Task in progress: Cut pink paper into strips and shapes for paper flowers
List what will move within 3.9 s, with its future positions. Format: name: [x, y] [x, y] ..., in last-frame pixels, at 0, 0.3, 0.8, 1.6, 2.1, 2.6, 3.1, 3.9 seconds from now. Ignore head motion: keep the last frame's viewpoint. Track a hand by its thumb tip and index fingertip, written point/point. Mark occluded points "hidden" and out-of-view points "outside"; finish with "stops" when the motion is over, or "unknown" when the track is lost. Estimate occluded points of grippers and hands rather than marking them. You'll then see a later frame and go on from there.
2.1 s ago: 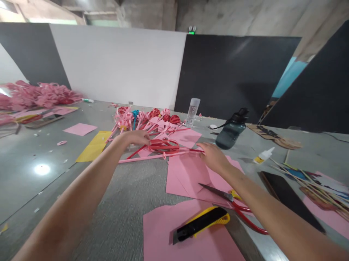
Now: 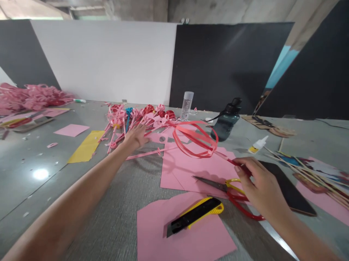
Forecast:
red looped paper flower on a stick: [195, 139] [189, 144] [179, 153] [170, 179] [168, 185] [172, 190] [165, 192] [153, 237]
left hand: [150, 138]/[147, 129] [147, 130]/[147, 124] [148, 153]/[149, 141] [148, 196]/[148, 192] [151, 194]/[151, 194] [155, 199]/[156, 197] [147, 193]/[147, 192] [133, 233]/[143, 214]
right hand: [237, 167]/[232, 164] [234, 168]/[228, 167] [230, 173]/[220, 171] [214, 182]/[207, 182] [209, 184]/[203, 173] [185, 218]/[178, 219] [187, 215]/[177, 214] outside

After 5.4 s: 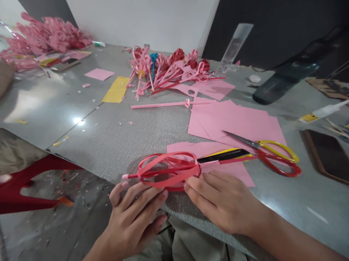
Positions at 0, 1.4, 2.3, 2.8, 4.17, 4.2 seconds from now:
right hand: [195, 191]/[187, 189] [192, 195]/[185, 194] [191, 195]/[187, 196] [192, 194]/[187, 197] [240, 158]/[234, 151] [239, 157]/[234, 150]

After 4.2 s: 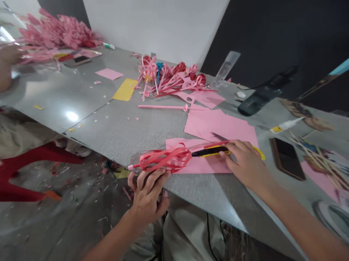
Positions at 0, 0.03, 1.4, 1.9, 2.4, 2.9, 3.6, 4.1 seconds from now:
yellow and black utility knife: [211, 151] [211, 150] [218, 158] [199, 157] [198, 156] [199, 156] [201, 156] [204, 161]
left hand: [165, 189]/[170, 173] [164, 189]/[170, 173] [166, 191]/[171, 174] [166, 190]/[171, 175] [166, 189]/[171, 175] [166, 189]/[171, 175] [165, 190]/[170, 176] [160, 184]/[158, 167]
right hand: [224, 153]/[220, 148] [224, 152]/[221, 147] [223, 155]/[220, 150] [201, 155]/[201, 156] [199, 155]/[200, 156] [198, 155]/[200, 156] [199, 154]/[200, 155] [197, 159]/[199, 159]

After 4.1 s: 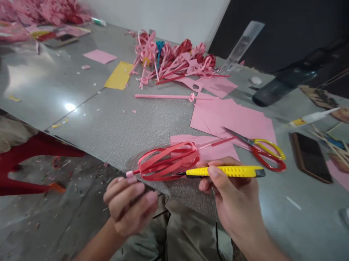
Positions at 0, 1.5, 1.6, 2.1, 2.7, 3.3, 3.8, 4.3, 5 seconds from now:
yellow and black utility knife: [221, 172] [218, 167] [217, 167] [219, 167] [230, 170] [252, 175] [267, 178] [263, 174] [250, 142]
red looped paper flower on a stick: [168, 161] [172, 158] [173, 159] [172, 162] [172, 160] [186, 111] [205, 26] [176, 64] [176, 64]
pink paper sheet with a wavy cut edge: [207, 155] [207, 155] [207, 155] [207, 155] [207, 155] [207, 155] [207, 155] [207, 155] [214, 152]
left hand: [162, 190]/[158, 171] [170, 195]/[174, 181] [170, 196]/[173, 181] [168, 193]/[173, 181] [167, 192]/[172, 175] [200, 97]/[214, 86] [221, 28]/[222, 6] [195, 137]/[211, 134] [197, 139]/[216, 145]
right hand: [209, 166]/[211, 165] [211, 160]/[212, 161] [211, 160]/[213, 161] [211, 160]/[214, 160] [239, 159]/[231, 163] [278, 168]/[259, 166] [290, 172]/[273, 170] [290, 170]/[262, 167] [258, 132]/[241, 139]

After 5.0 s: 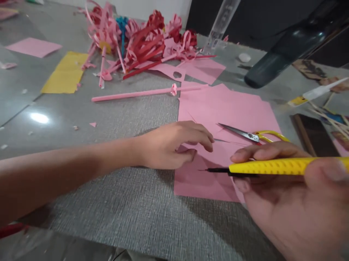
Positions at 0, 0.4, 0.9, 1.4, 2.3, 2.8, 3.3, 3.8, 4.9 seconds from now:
yellow and black utility knife: [281, 167] [256, 187] [253, 191] [246, 193] [253, 196] [257, 198] [258, 200] [256, 198] [255, 201]
pink paper sheet with a wavy cut edge: [214, 173] [216, 168] [222, 159] stops
left hand: [186, 153]/[215, 159] [184, 159]/[213, 170] [183, 162]/[205, 173] [178, 164]/[201, 180] [177, 167]/[203, 180] [180, 169]/[204, 179] [179, 170]/[204, 179] [174, 172]/[204, 177] [174, 172]/[208, 178]
right hand: [296, 150]/[258, 157] [228, 175]/[233, 183] [239, 184]/[218, 184] [205, 185]/[201, 185] [206, 182]/[203, 187] [206, 182]/[204, 188] [208, 185]/[206, 193] [209, 184]/[206, 190] [207, 185]/[204, 191]

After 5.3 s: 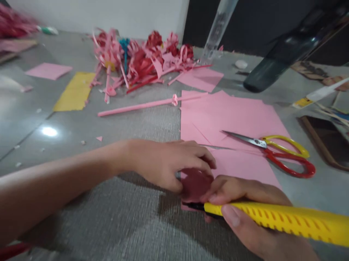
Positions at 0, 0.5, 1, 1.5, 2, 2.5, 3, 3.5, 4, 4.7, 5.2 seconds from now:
yellow and black utility knife: [273, 218] [276, 217] [273, 214] [274, 213] [277, 214] [282, 215] [283, 215] [286, 217] [289, 220] [290, 221] [295, 224]
left hand: [181, 185]/[214, 185] [182, 187]/[213, 185] [179, 185]/[213, 183] [180, 185]/[215, 184] [180, 184]/[215, 186] [181, 185]/[213, 186] [180, 184]/[212, 187] [180, 184]/[209, 189] [179, 185]/[213, 186] stops
right hand: [218, 199]/[214, 203] [216, 198]/[211, 202] [216, 199]/[211, 204] [218, 199]/[214, 204] [218, 196]/[215, 204] [220, 199]/[218, 208] [219, 198]/[218, 206] [220, 198]/[221, 209] [223, 198]/[222, 210] [224, 199]/[223, 212] [227, 198]/[225, 212]

